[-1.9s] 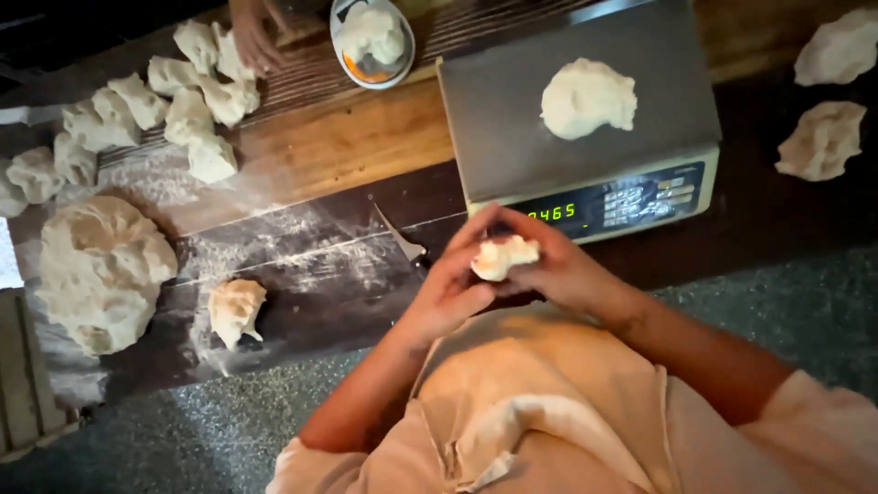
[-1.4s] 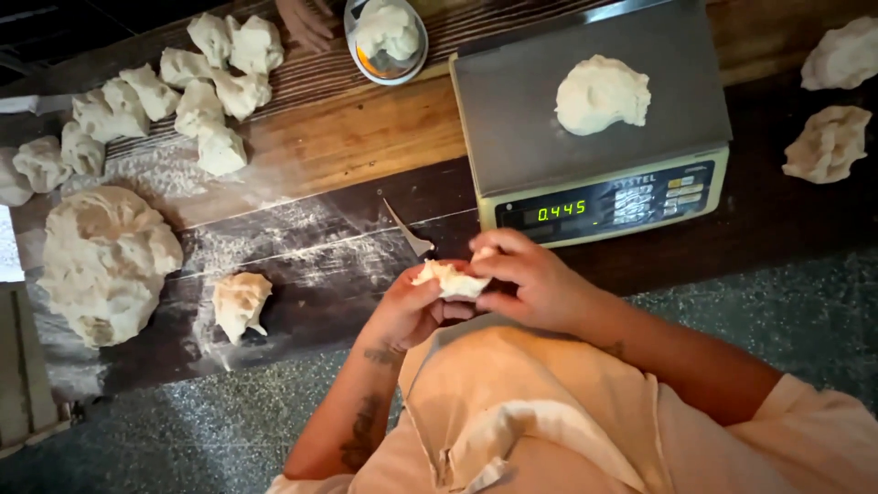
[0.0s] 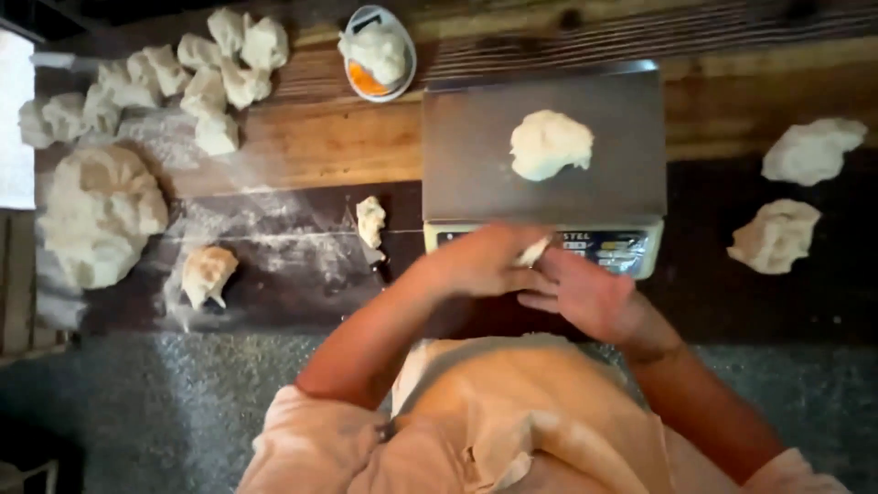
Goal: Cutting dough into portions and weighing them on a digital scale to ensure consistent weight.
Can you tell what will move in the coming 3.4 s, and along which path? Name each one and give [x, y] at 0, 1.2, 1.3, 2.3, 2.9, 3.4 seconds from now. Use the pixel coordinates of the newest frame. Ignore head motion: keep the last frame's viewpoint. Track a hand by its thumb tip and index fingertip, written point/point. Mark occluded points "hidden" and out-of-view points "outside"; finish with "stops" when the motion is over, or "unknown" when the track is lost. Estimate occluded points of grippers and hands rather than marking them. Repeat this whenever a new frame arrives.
rounded dough portion: [550, 144] [550, 144] [548, 150] [533, 142] stops
torn strip of dough: hidden hidden hidden [525, 220] [438, 222] hidden
left hand: [539, 269]/[548, 233] [378, 263]/[376, 242] [426, 257]/[429, 227] [500, 236]/[526, 212] [439, 266]/[439, 183] [399, 267]/[374, 224]
right hand: [602, 284]/[540, 272] [551, 173]/[594, 122] [542, 167]/[575, 129] [585, 244]/[559, 220] [441, 237]/[442, 206] [614, 101]/[640, 108]

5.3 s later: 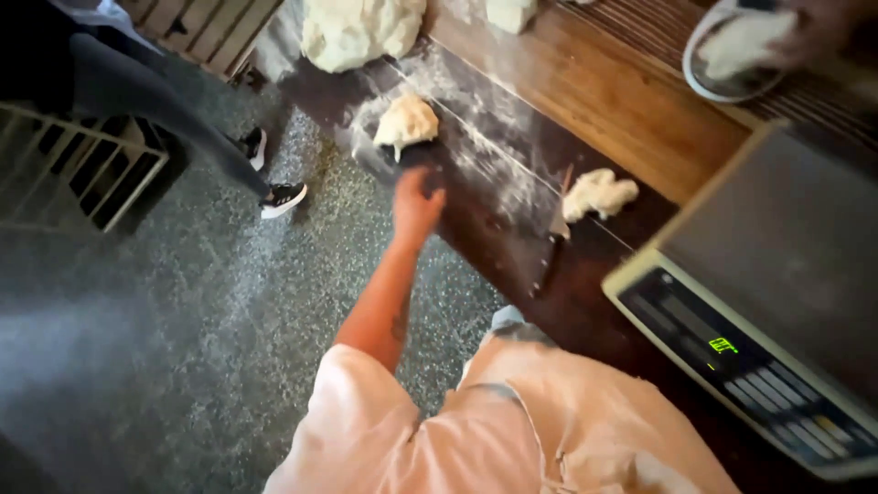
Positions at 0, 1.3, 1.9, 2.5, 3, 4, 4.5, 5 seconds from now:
black-handled knife: [557, 233] [484, 211] [507, 243] [537, 253] [565, 263] stops
dough lump with pointed tails: [406, 122] [451, 169] [396, 162] [797, 262] [831, 295] [835, 277] [809, 288] [809, 288]
left hand: [441, 191]/[429, 169] [450, 194]/[433, 163] [393, 161]/[384, 158] [597, 225]/[607, 181] [570, 205]/[585, 188] outside [632, 254]/[636, 241] [570, 238]/[571, 222]
right hand: [798, 395]/[799, 374] [476, 220]/[495, 215] [505, 263]/[526, 268] [713, 297]/[806, 255] outside outside/[743, 487] outside outside

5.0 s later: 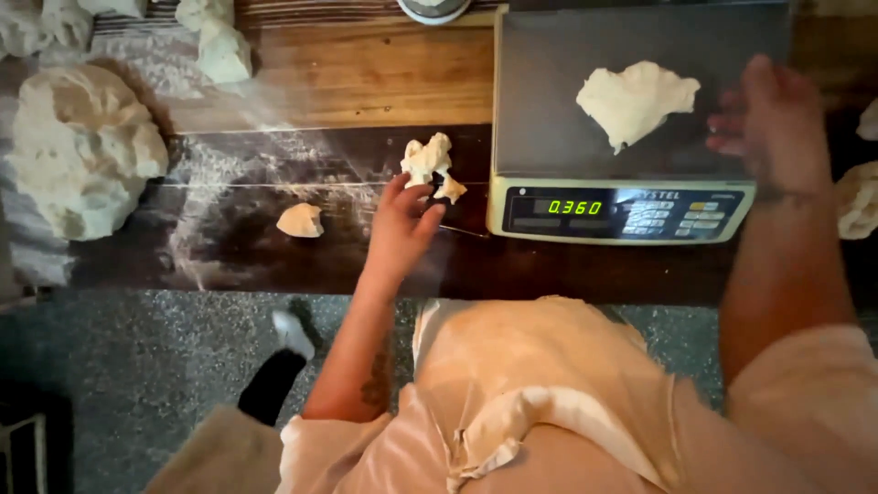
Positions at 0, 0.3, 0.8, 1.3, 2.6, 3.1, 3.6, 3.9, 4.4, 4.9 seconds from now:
dough lump with pointed tails: [634, 102] [599, 108] [625, 86] [627, 103] [787, 219] hidden hidden hidden hidden hidden
ragged dough scrap: [427, 161] [427, 161] [427, 161] [427, 161] [427, 161] [427, 161] [434, 138] [439, 139] [605, 123] [631, 112]
small dough wedge: [300, 221] [300, 221] [300, 221] [300, 221] [300, 221] [300, 221] [300, 221] [300, 221] [300, 221] [421, 140]
left hand: [439, 209]/[430, 193] [487, 186]/[485, 167] [657, 72]/[649, 68] [519, 184]/[510, 150] [859, 268]/outside [628, 286]/[614, 267] [448, 170]/[442, 137] [428, 157]/[427, 124] [357, 213]/[336, 172] [421, 166]/[401, 141]
right hand: [756, 62]/[741, 77] [634, 55]/[624, 87] [639, 267]/[635, 278] [824, 145]/[809, 121] [873, 175]/[831, 156] unknown

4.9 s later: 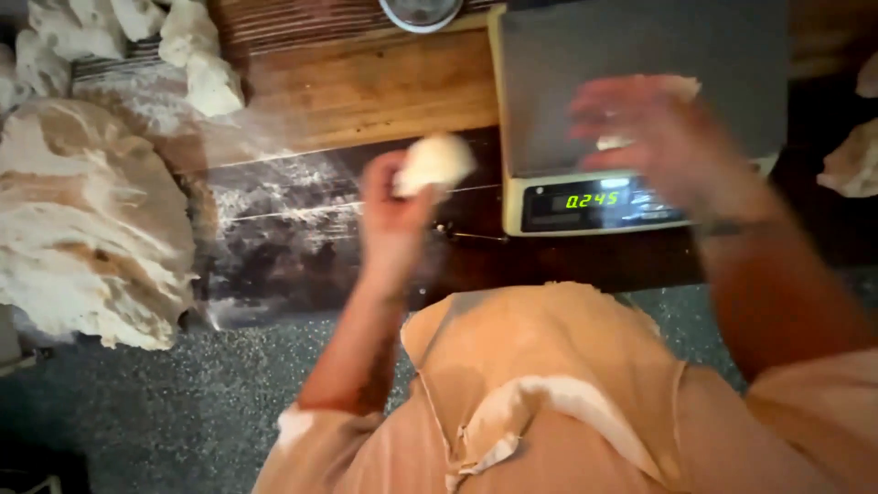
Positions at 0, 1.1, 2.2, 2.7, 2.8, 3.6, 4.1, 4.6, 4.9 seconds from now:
ragged dough scrap: [645, 113] [638, 111] [638, 111] [610, 129] [555, 222] outside outside hidden hidden
small dough wedge: [434, 163] [603, 252] [382, 244] [389, 243] stops
small flat dough piece: hidden [797, 55] [737, 51] hidden hidden hidden hidden hidden hidden
left hand: [439, 191]/[416, 168] [630, 266]/[632, 227] [386, 242]/[365, 229] [481, 261]/[465, 228] [583, 260]/[546, 185] outside [788, 238]/[770, 214] [527, 288]/[519, 276] [321, 287]/[316, 280]
right hand: [643, 97]/[588, 97] outside/[854, 2] [742, 59]/[761, 33] [617, 149]/[613, 111] [557, 235]/[540, 182] outside outside [702, 163]/[699, 155] [525, 258]/[510, 231]

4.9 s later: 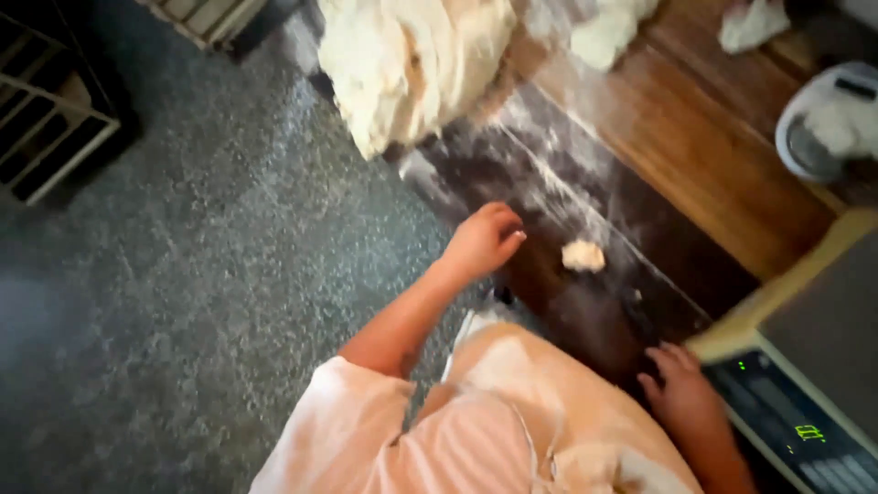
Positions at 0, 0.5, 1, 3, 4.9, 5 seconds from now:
black-handled knife: hidden hidden [453, 85] [350, 34] [689, 287] [689, 287]
long dough log: hidden hidden hidden [372, 139] [553, 237] [561, 228]
left hand: [522, 242]/[520, 233] [472, 221]/[474, 217] [328, 109]/[334, 106] [343, 88]/[324, 64] [547, 299]/[605, 262] [574, 284]/[621, 248]
right hand: [649, 383]/[658, 354] [680, 369]/[677, 355] [480, 115]/[486, 92] [358, 23]/[365, 30] [635, 366]/[626, 348] [576, 307]/[602, 287]

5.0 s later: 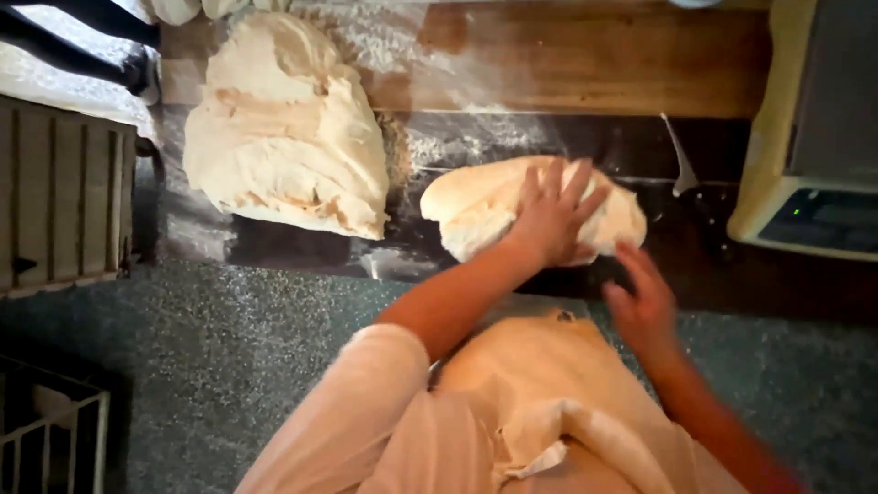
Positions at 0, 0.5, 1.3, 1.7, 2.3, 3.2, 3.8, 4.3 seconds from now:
black-handled knife: [689, 184] [689, 184] [689, 184] [696, 229] [668, 271] hidden hidden hidden
long dough log: [532, 210] [528, 220] [548, 220] [537, 218] stops
left hand: [588, 259]/[602, 199] [468, 281]/[483, 218] [456, 264]/[445, 204] [524, 274]/[536, 197] [644, 240]/[609, 161] [564, 244]/[555, 201] [532, 237]/[539, 220] [499, 250]/[503, 230]
right hand: [610, 287]/[617, 250] [534, 278]/[557, 222] [678, 250]/[691, 222] [692, 276]/[712, 265] [665, 306]/[672, 288] [600, 263]/[605, 255] [569, 251]/[573, 247] [536, 235]/[539, 230]

